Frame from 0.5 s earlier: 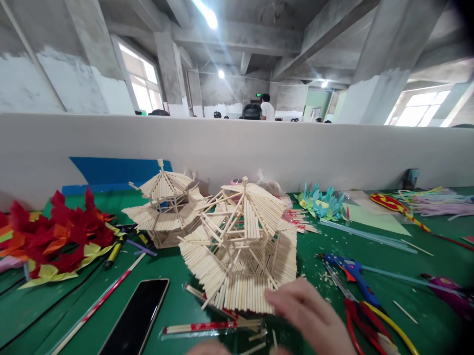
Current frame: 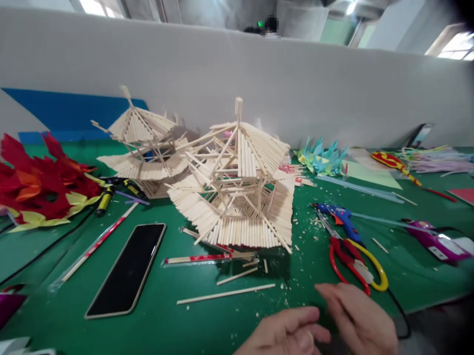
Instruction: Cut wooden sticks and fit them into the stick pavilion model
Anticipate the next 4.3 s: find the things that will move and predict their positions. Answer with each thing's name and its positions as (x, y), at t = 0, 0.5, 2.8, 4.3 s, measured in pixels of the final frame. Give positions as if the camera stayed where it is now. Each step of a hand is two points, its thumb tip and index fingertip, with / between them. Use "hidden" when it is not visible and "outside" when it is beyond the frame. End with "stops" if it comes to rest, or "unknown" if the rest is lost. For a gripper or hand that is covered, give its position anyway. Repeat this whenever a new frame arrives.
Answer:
short wooden stick: hidden hidden (271, 196) (251, 169)
right hand: (328, 297)/(320, 289) (363, 251)/(373, 232) (275, 206)/(267, 184) (262, 176)/(253, 161)

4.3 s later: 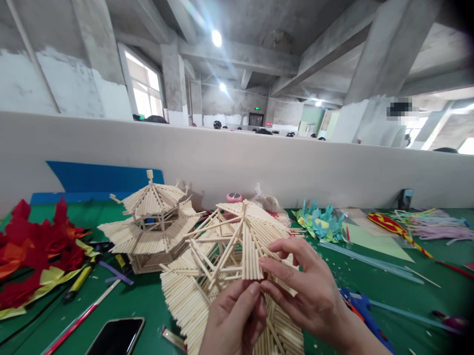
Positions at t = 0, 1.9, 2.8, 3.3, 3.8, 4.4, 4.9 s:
short wooden stick: (261, 273) (265, 271) (263, 269) (263, 265) (264, 271) (266, 270) (286, 350)
right hand: (272, 281)/(263, 266) (281, 280)/(264, 263) (280, 284)/(264, 266) (281, 283)/(264, 268) (280, 284)/(264, 266) (297, 281)/(280, 265) (381, 336)/(380, 324)

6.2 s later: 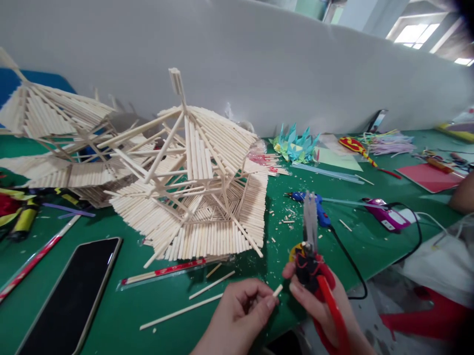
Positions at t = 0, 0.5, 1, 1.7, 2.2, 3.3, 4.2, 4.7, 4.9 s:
red and yellow scissors: (312, 264) (305, 271) (305, 306) (285, 291) (279, 295) (278, 303) (279, 306) (278, 302) (278, 306)
short wooden stick: (276, 293) (276, 296) (249, 287) (236, 283) (237, 282) (237, 286) (238, 290) (238, 290) (239, 295)
left hand: (282, 296)/(276, 313) (280, 292)/(279, 311) (250, 285)/(256, 295) (239, 286)/(243, 282) (237, 284)/(243, 283) (233, 292)/(247, 294) (238, 295)/(251, 306) (239, 297)/(249, 305) (240, 299)/(247, 310)
right hand: (290, 286)/(292, 274) (280, 287)/(288, 271) (304, 289)/(298, 306) (292, 317)/(283, 290) (289, 310)/(278, 290) (278, 325)/(279, 311) (280, 332)/(278, 308) (280, 322)/(280, 306) (284, 329)/(283, 308)

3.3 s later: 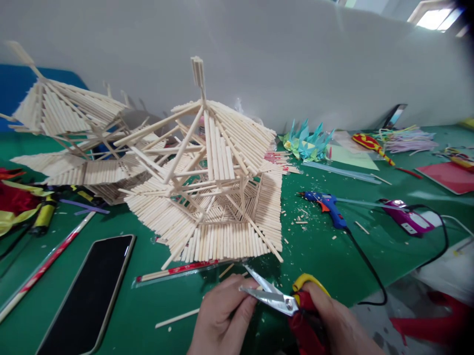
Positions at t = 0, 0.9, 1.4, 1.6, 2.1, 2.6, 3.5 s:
red and yellow scissors: (295, 307) (295, 310) (295, 306) (296, 310) (298, 317) (298, 309) (285, 306)
short wooden stick: (256, 290) (257, 294) (258, 294) (259, 300) (261, 305) (251, 288) (249, 292)
left hand: (252, 296)/(267, 300) (258, 300)/(273, 312) (260, 302)/(270, 310) (262, 305)/(268, 316) (265, 307)/(272, 327) (258, 295)/(266, 310) (245, 299)/(260, 303)
right hand: (297, 330)/(298, 316) (299, 338)/(296, 313) (299, 328)/(299, 311) (304, 336)/(302, 313) (301, 343)/(302, 324) (302, 336)/(305, 322) (289, 329)/(286, 312)

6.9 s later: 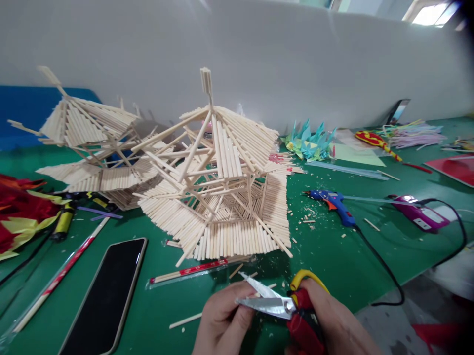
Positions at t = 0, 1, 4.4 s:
red and yellow scissors: (292, 308) (293, 306) (296, 290)
short wooden stick: (253, 296) (251, 291) (247, 280)
left hand: (247, 306)/(255, 298) (247, 301)/(253, 292) (248, 278)/(255, 286)
right hand: (301, 333)/(298, 310) (298, 330)/(299, 309) (298, 308)/(298, 296)

